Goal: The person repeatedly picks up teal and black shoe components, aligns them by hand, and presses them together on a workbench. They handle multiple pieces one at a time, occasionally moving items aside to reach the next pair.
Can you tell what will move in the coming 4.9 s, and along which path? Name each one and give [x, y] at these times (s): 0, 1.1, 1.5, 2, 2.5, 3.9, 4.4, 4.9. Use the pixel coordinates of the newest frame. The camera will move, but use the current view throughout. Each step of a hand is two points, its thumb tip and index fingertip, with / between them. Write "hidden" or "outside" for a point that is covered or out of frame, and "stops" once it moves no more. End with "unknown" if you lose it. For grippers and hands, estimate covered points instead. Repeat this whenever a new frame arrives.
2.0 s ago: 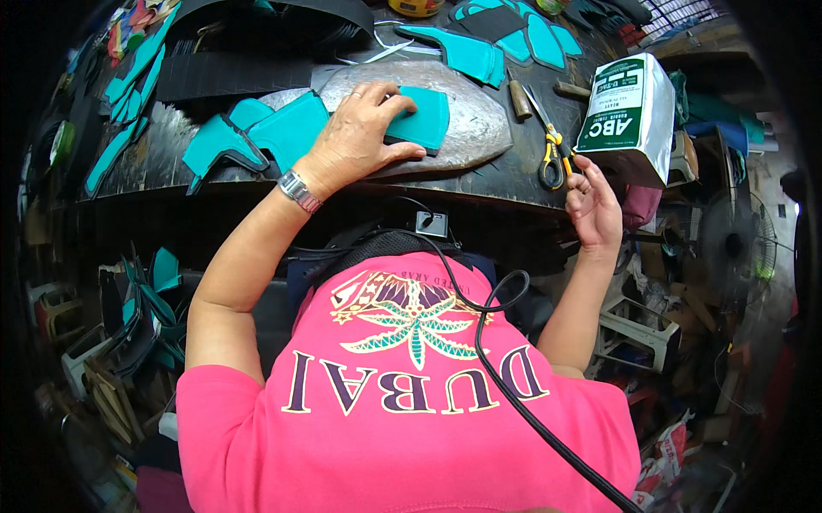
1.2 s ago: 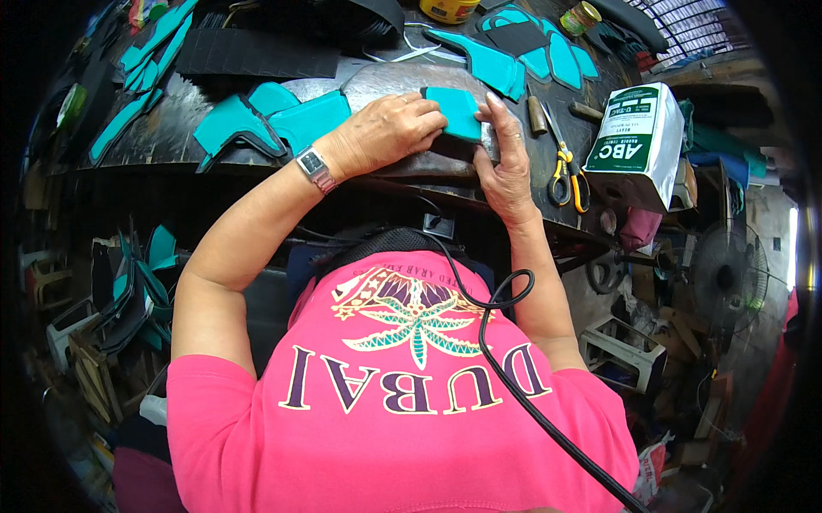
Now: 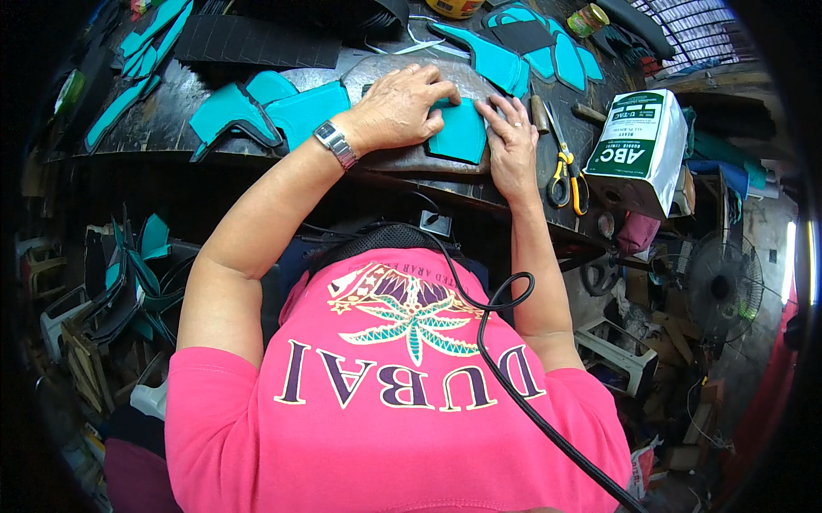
left hand: [434, 113]/[452, 95] [444, 126]/[448, 96] stops
right hand: [490, 128]/[476, 105] [594, 186]/[593, 186] [605, 190]/[601, 191] [582, 192]/[576, 164] [492, 118]/[475, 101] [460, 172]/[479, 134] [458, 134]/[475, 102] [476, 169]/[486, 157]

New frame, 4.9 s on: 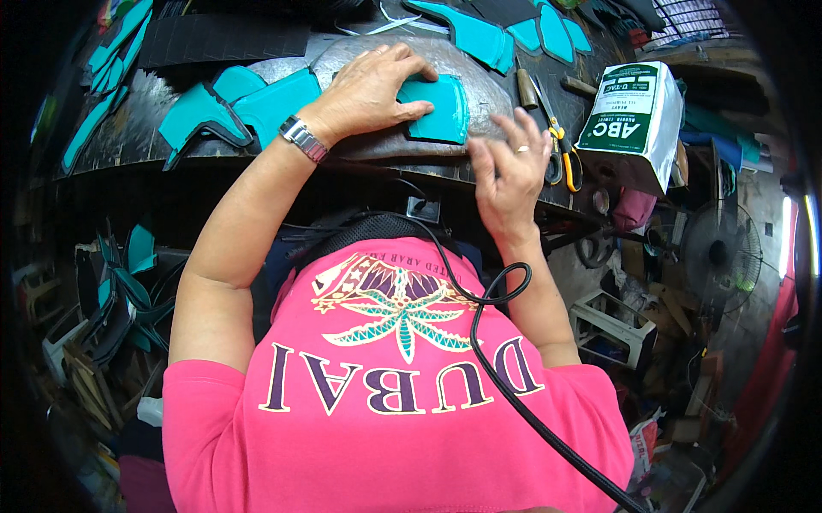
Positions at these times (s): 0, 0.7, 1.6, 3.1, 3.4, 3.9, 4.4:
teal and black shoe piece: [433, 107] [436, 107] [470, 26] stops
teal and black shoe piece: [277, 105] [277, 105] hidden [416, 106] [416, 106] [417, 111] [417, 113]

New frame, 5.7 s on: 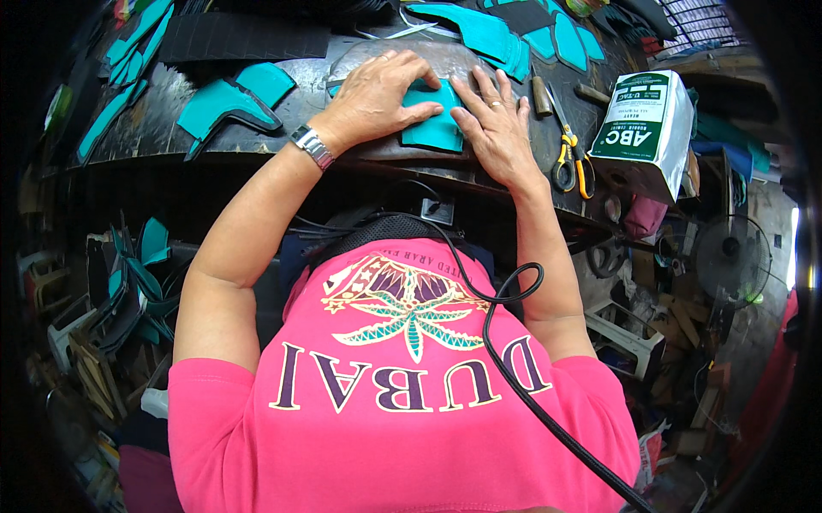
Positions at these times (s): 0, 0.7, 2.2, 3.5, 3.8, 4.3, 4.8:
teal and black shoe piece: [432, 117] [434, 116] [459, 28] [467, 29] stops
teal and black shoe piece: [207, 109] [207, 109] [207, 109] [200, 118] [336, 91] [426, 125] [437, 113]
left hand: [436, 106]/[429, 81] [436, 108]/[429, 83] outside [284, 121]/[284, 97] [242, 44]/[256, 10] [365, 69]/[358, 35] [421, 145]/[432, 101]
right hand: [453, 114]/[452, 83] [477, 125]/[460, 109] [513, 97]/[533, 76] [544, 157]/[577, 133] [598, 197]/[607, 187] [601, 167]/[595, 167] [616, 184]/[609, 177]

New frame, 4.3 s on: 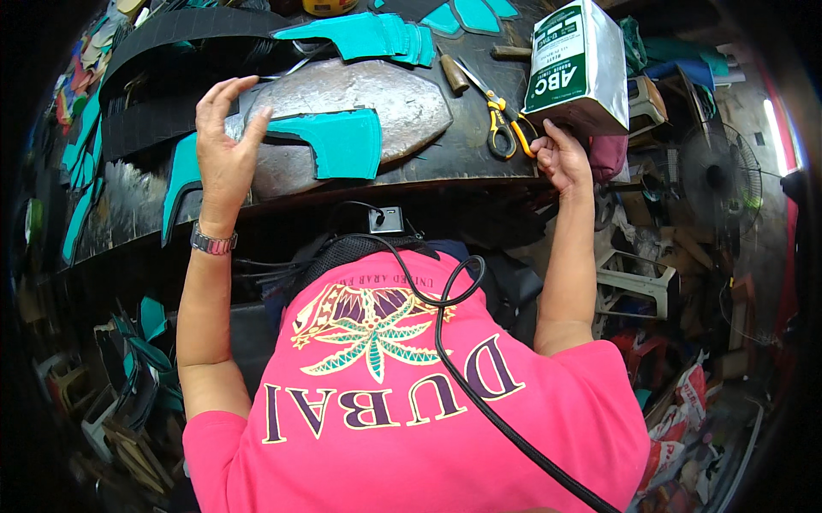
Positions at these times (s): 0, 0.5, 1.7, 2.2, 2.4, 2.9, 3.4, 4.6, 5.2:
teal and black shoe piece: [344, 142] [352, 127] [357, 127] [354, 129] [355, 128] [356, 126] [355, 126] [345, 43] [345, 43]
teal and black shoe piece: [186, 163] [186, 163] [186, 163] [186, 163] [186, 163] [186, 163] [186, 163] [190, 164] [252, 139]
left hand: [271, 112]/[256, 84] [347, 162]/[345, 118] [357, 156]/[351, 116] [358, 156]/[350, 115] [357, 156]/[348, 114] [352, 151]/[343, 108] [342, 141]/[335, 88] [205, 180]/[171, 163] [220, 142]/[223, 113]
right hand: [545, 121]/[540, 124] [564, 133]/[555, 128] [383, 190]/[382, 157] [369, 125]/[373, 89] [371, 129]/[370, 92] [392, 197]/[383, 159] [399, 164]/[399, 130] [334, 185]/[323, 121] [537, 136]/[541, 123]

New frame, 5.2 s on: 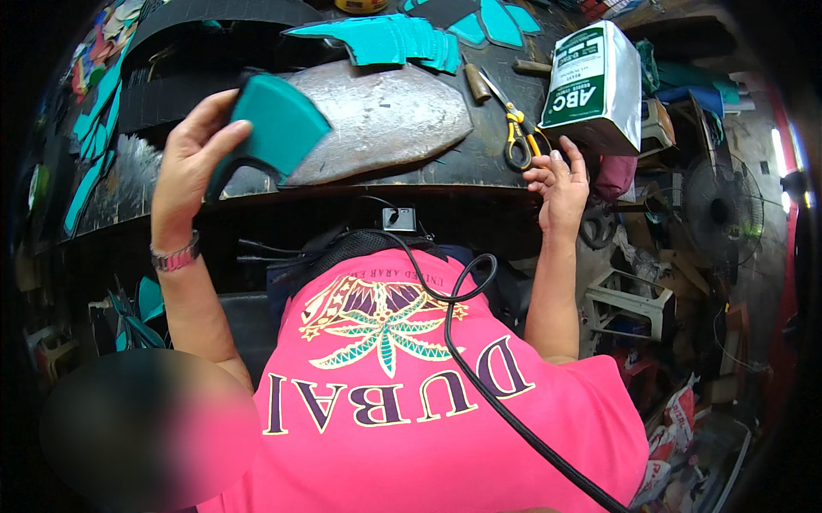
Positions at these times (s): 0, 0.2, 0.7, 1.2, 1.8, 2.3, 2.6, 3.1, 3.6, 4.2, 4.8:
teal and black shoe piece: [283, 124] [358, 134] [365, 130] stops
left hand: [243, 125]/[248, 97] [335, 123]/[338, 94] [362, 128]/[356, 100] [366, 125]/[357, 101] [369, 124]/[360, 101] [365, 124]/[356, 99] [358, 123]/[359, 88] [358, 123]/[359, 95] [357, 123]/[355, 101] stops
right hand: [552, 151]/[556, 138] [560, 145]/[560, 139] [575, 139]/[568, 138] [443, 122]/[431, 107] [416, 123]/[389, 111] [439, 164]/[425, 148] [549, 153]/[561, 143] [562, 135]/[558, 138] [556, 151]/[547, 134] [400, 102]/[379, 91] [425, 167]/[395, 152]

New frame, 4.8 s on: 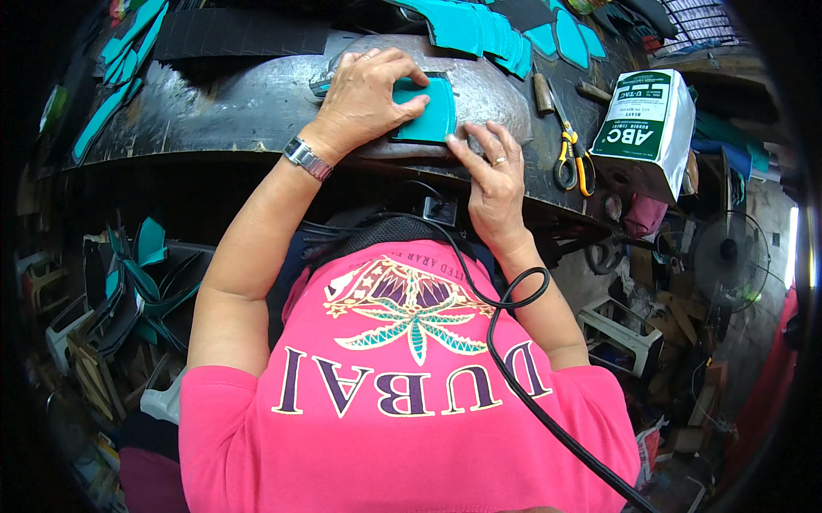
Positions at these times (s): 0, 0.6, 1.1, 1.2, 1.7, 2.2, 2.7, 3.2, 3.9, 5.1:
teal and black shoe piece: [428, 112] [424, 112] [426, 110] [426, 111] [423, 112] [425, 110] [422, 111] [423, 111] [436, 16] [437, 14]
left hand: [421, 98]/[417, 82] [420, 99]/[416, 82] [421, 99]/[415, 83] [421, 100]/[416, 82] [422, 99]/[416, 82] [422, 99]/[416, 82] [421, 99]/[415, 82] [417, 96]/[419, 83] outside unknown
right hand: [475, 163]/[450, 142] [438, 102]/[439, 72] [464, 146]/[447, 133] [477, 145]/[455, 137] [432, 102]/[439, 69] [450, 173]/[443, 141] [441, 113]/[444, 82] [441, 184]/[442, 147] [486, 99]/[521, 72] [486, 99]/[521, 68]

